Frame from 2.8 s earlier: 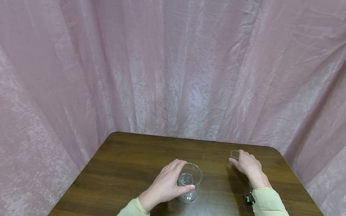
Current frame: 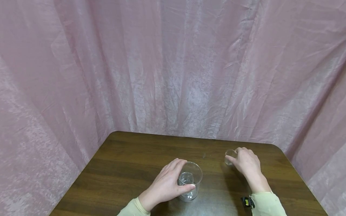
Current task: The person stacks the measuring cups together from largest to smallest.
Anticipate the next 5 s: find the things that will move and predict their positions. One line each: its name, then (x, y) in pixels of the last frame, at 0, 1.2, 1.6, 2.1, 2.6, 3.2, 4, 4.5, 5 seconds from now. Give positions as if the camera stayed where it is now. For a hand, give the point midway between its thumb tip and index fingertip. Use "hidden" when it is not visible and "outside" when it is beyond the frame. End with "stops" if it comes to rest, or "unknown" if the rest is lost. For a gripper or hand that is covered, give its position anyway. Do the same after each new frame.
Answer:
small clear glass measuring cup: (230, 157) (227, 157) (224, 157) (220, 159) (216, 160) (209, 162) (197, 168) (192, 171) (192, 172)
right hand: (229, 155) (225, 154) (222, 154) (217, 156) (213, 157) (207, 160) (194, 166) (190, 170) (188, 171)

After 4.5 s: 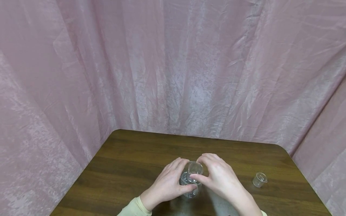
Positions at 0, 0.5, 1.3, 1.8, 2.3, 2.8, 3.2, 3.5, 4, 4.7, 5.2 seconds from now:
small clear glass measuring cup: (195, 171) (194, 172) (193, 172) (192, 172) (191, 174) (190, 176) (190, 176) (189, 177) (188, 178) stops
right hand: (192, 170) (190, 171) (190, 171) (189, 170) (188, 174) (188, 175) (188, 176) (188, 177) stops

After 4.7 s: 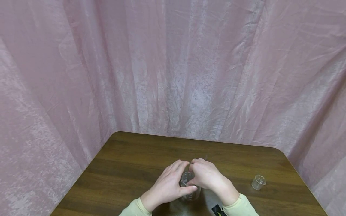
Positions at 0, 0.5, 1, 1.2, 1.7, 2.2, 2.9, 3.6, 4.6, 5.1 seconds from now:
right hand: (188, 180) (189, 181) (188, 181) (188, 181) (188, 178) (191, 175) (193, 173) (204, 164) (222, 160) (226, 160)

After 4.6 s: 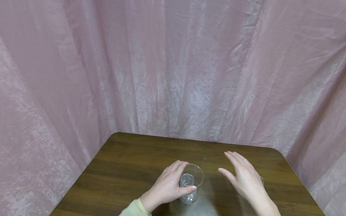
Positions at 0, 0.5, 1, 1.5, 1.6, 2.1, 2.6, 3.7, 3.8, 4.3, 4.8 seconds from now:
right hand: (220, 160) (225, 160) (228, 159) (231, 158) (232, 158) (236, 157) (238, 157) (243, 158) (244, 158) (245, 160) (246, 163)

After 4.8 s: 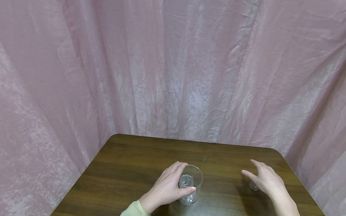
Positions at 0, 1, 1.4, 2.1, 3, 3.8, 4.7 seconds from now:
tiny clear glass measuring cup: (254, 186) (254, 186) (254, 186) (256, 183) (253, 180) (246, 178) (239, 174)
right hand: (245, 163) (246, 173) (249, 177) (255, 184) (251, 178) (244, 175) (238, 170)

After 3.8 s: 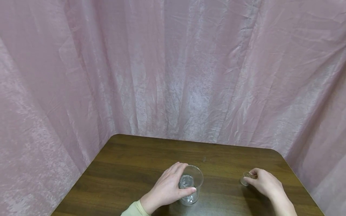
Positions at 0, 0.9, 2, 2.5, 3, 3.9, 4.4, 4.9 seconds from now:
tiny clear glass measuring cup: (246, 179) (240, 175) (228, 168) (221, 166) (215, 165) (206, 165) (202, 166) (197, 168)
right hand: (244, 175) (238, 170) (226, 165) (219, 164) (212, 164) (204, 162) (199, 163) (195, 164)

